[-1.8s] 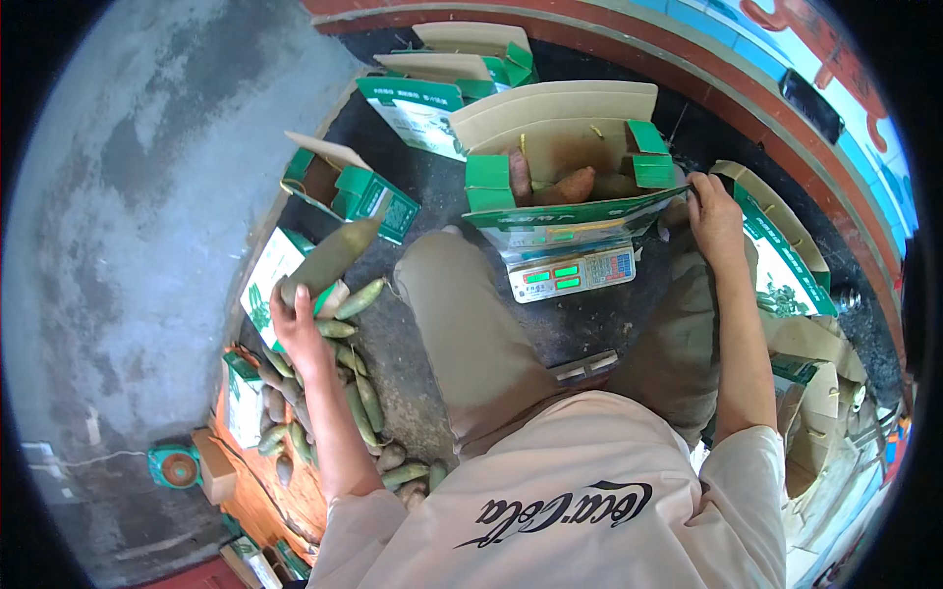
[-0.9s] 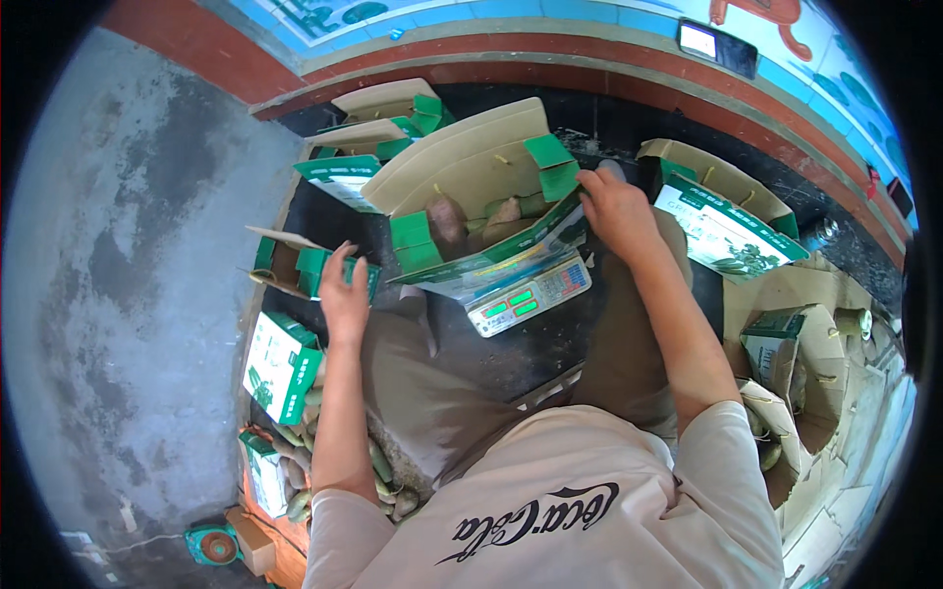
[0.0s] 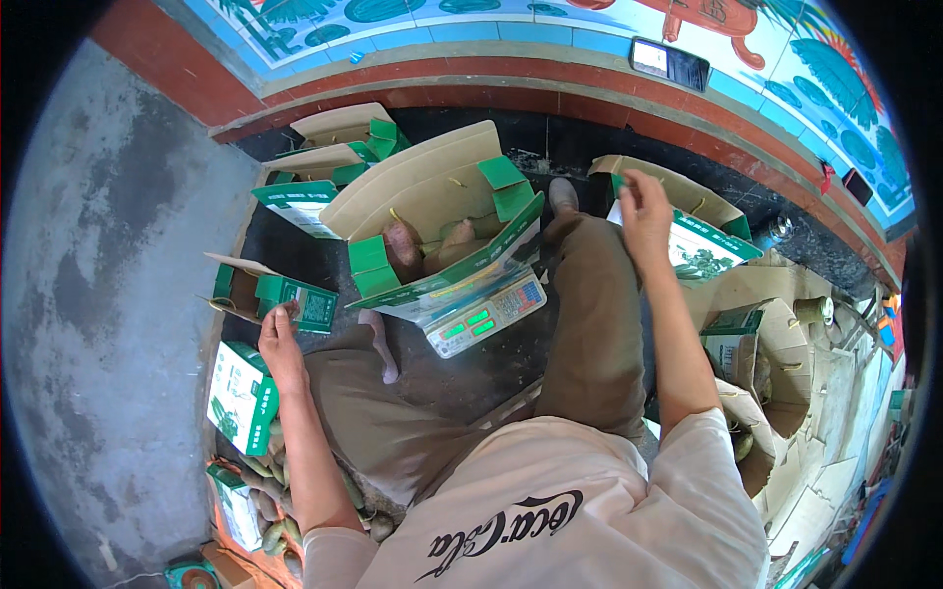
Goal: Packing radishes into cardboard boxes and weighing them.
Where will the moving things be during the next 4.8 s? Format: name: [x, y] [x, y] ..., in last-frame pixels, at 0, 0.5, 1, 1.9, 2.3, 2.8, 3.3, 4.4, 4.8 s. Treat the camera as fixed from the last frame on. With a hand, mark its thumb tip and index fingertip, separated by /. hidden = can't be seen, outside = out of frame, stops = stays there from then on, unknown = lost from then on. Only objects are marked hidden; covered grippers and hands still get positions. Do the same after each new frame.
worn cardboard box of radishes: [747, 442] [747, 442] [747, 442] [747, 442] [736, 433] [741, 449] [737, 504] [794, 439] [794, 439]
worn cardboard box of radishes: [759, 358] [759, 358] [759, 358] [759, 358] [759, 358] [759, 358] [759, 358] [761, 365] [749, 386]
left hand: [281, 309]/[293, 304] [284, 309]/[296, 303] [291, 297]/[303, 291] [289, 283]/[303, 280] [290, 279]/[302, 277] [304, 267]/[316, 266] [315, 265]/[325, 264] [308, 280]/[316, 277] [314, 273]/[325, 272]
right hand: [627, 192]/[631, 174] [696, 243]/[704, 218] [688, 322]/[700, 309] [645, 382]/[649, 372] [647, 388]/[654, 383] [656, 426]/[663, 415] [679, 520]/[682, 516] [733, 357]/[740, 360] [734, 424]/[738, 419]

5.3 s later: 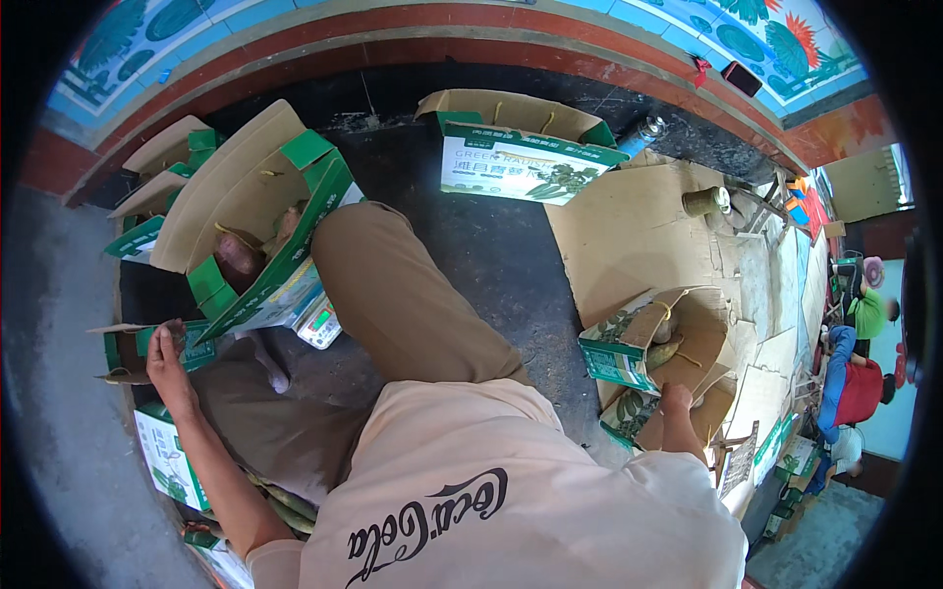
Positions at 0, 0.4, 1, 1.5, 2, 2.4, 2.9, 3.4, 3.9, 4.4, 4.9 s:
green and white cardboard box: [258, 228] [258, 228] [258, 228] [258, 228] [258, 228] [258, 228] [252, 230] [327, 209] [570, 222] [605, 237] [586, 259]
worn cardboard box of radishes: [656, 343] [598, 353] stops
green and white cardboard box: [520, 147] [520, 147] [514, 146] [509, 150] [471, 139] [453, 133] [460, 125] stops
left hand: [163, 331]/[174, 322] [167, 335]/[174, 327] [169, 343]/[179, 335] [172, 361]/[181, 356] [173, 372]/[179, 366] [221, 348]/[198, 326] [238, 328]/[229, 325] [271, 300]/[260, 299] [543, 302]/[533, 298] [289, 248]/[292, 234] [159, 347]/[156, 340]
right hand: [666, 399]/[668, 393] [674, 323]/[674, 319] [567, 164]/[565, 147] [535, 150]/[531, 149] [493, 142]/[484, 133] [437, 124]/[412, 99] [259, 151]/[255, 146] [376, 137]/[379, 132] [620, 160]/[623, 157] [630, 167]/[626, 159] [490, 135]/[486, 114]

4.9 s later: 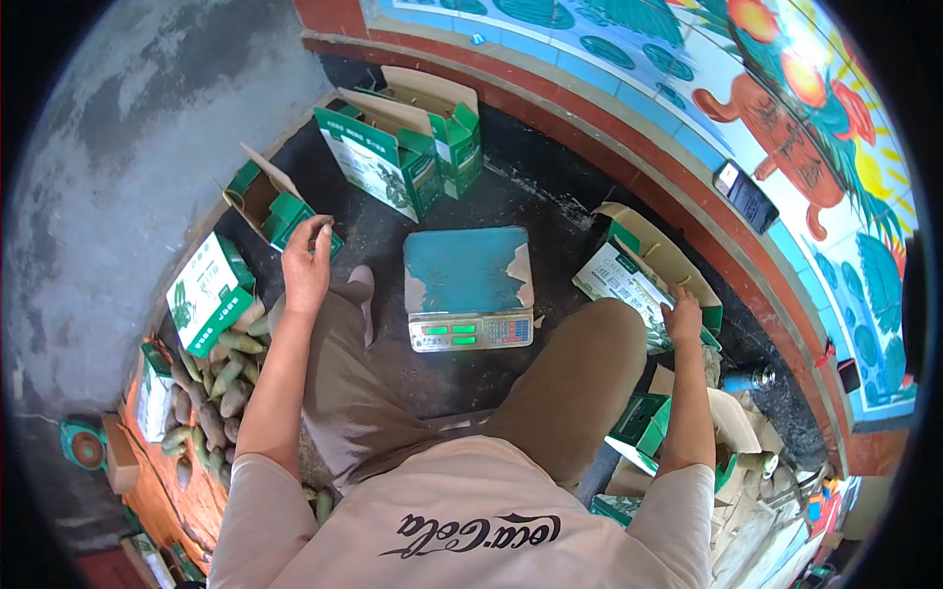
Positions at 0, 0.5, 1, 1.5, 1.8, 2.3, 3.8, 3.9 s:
green and white cardboard box: [377, 155] [377, 155] [377, 155] [377, 155] [372, 149] [371, 156] [449, 230] [448, 230]
left hand: [329, 228]/[330, 220] [335, 219]/[340, 213] [352, 214]/[354, 206] [336, 204]/[342, 199] [337, 218]/[346, 212] [337, 214]/[348, 212] [385, 263]/[386, 254] [385, 263]/[385, 254]
right hand: [667, 306]/[675, 288] [665, 268]/[669, 253] [569, 227]/[570, 214] [441, 185]/[447, 171] [407, 159]/[419, 155] [417, 128]/[420, 133] [582, 258]/[584, 238] [577, 257]/[577, 238]

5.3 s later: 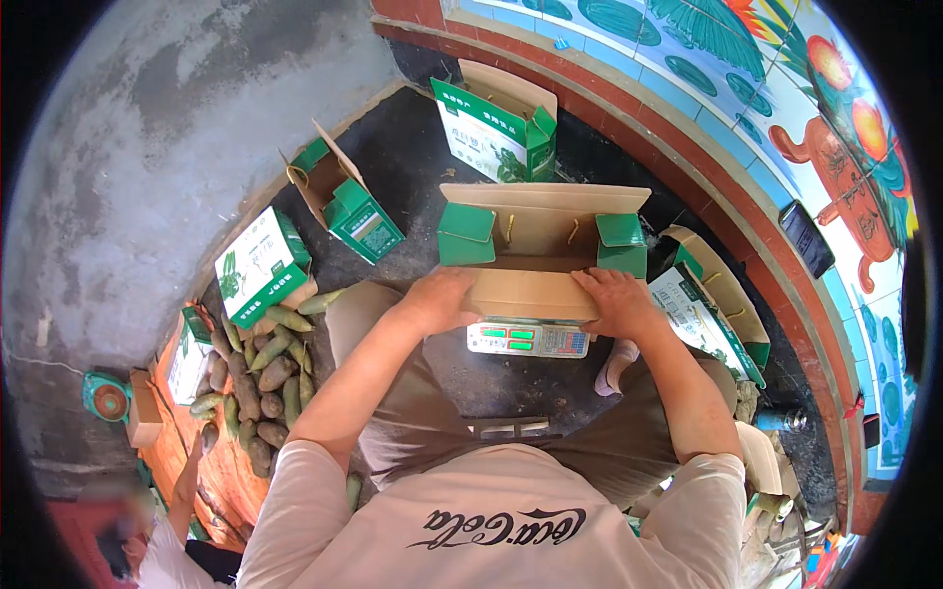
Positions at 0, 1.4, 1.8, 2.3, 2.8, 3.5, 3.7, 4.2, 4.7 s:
green and white cardboard box: [541, 253] [425, 223] [456, 213] [506, 234] [505, 220] [550, 238] [559, 247] [577, 253] [583, 253]
green radish with thin root: [318, 302] [318, 302] [318, 302] [322, 300] [332, 323] [328, 374] [307, 344] [407, 211] [554, 230]
left hand: [476, 319]/[472, 281] [382, 370]/[377, 363] [376, 329]/[364, 320] [360, 321]/[360, 317] [362, 356]/[363, 356] [302, 360]/[295, 350] [271, 330]/[261, 316] [337, 160]/[331, 142] [526, 184]/[530, 165]
right hand: [592, 329]/[582, 274] [574, 337]/[563, 274] [573, 347]/[547, 276] [574, 356]/[550, 282] [565, 355]/[545, 279] [545, 354]/[534, 278] [542, 348]/[530, 275] [541, 344]/[525, 270] [539, 341]/[526, 270]

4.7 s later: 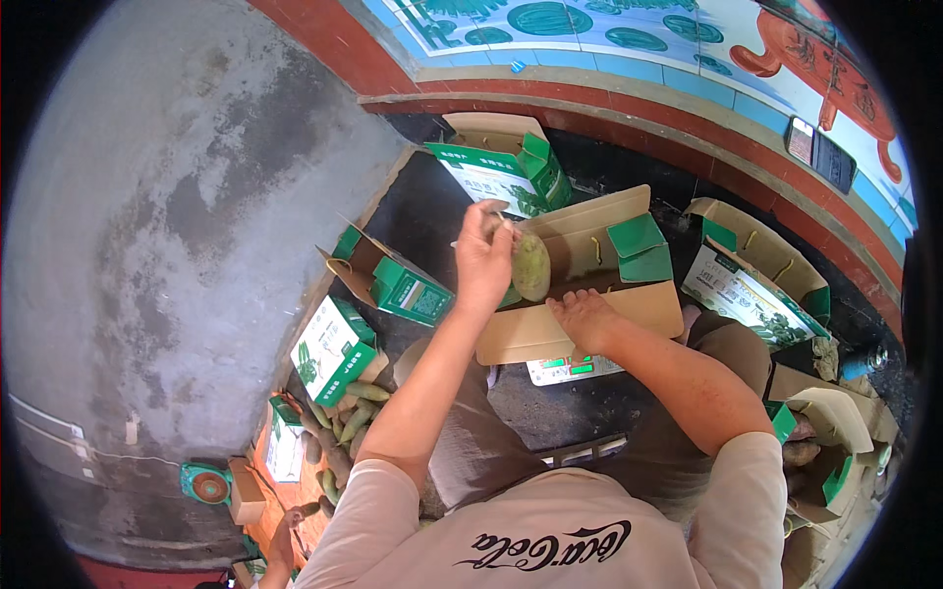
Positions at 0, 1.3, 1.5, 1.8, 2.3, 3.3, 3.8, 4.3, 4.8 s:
short green radish: hidden hidden hidden hidden hidden [514, 572] [391, 453] [450, 281] hidden
left hand: [511, 226]/[507, 207] [411, 404]/[408, 397] [441, 500]/[432, 489] unknown
right hand: [584, 364]/[556, 299] [592, 363]/[565, 300] [589, 362]/[559, 300] [595, 359]/[563, 296] [601, 356]/[568, 294] [612, 351]/[574, 289] [593, 357]/[562, 297] [579, 358]/[555, 303] [576, 362]/[552, 305]

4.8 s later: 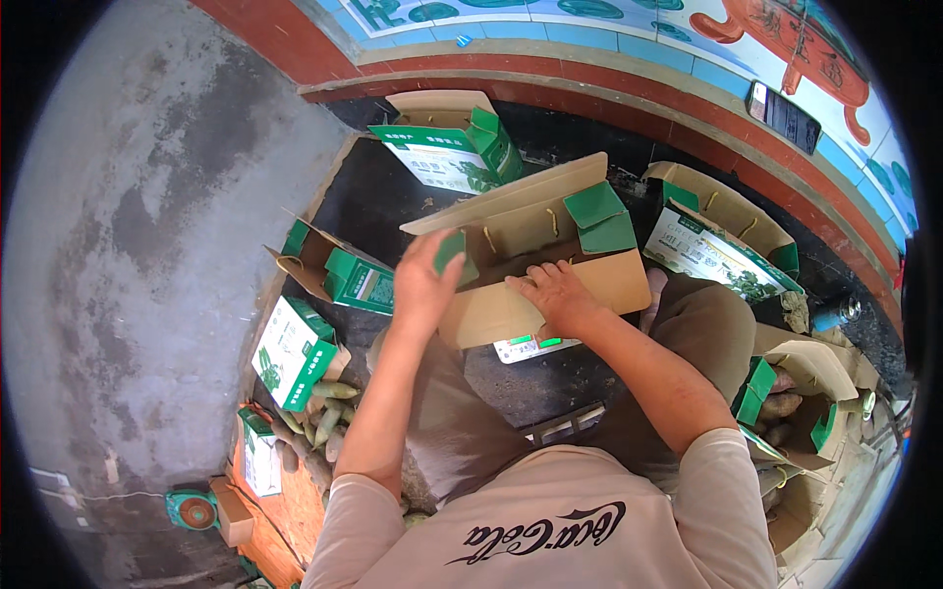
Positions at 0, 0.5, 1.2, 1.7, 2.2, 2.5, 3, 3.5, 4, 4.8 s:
left hand: [461, 261]/[453, 234] [367, 371]/[360, 362] [442, 453]/[439, 447] [455, 461]/[451, 458] [455, 477]/[451, 474] [462, 497]/[450, 494] [446, 505]/[423, 497] [467, 486]/[448, 483] [405, 457]/[384, 454] [389, 447]/[371, 439]

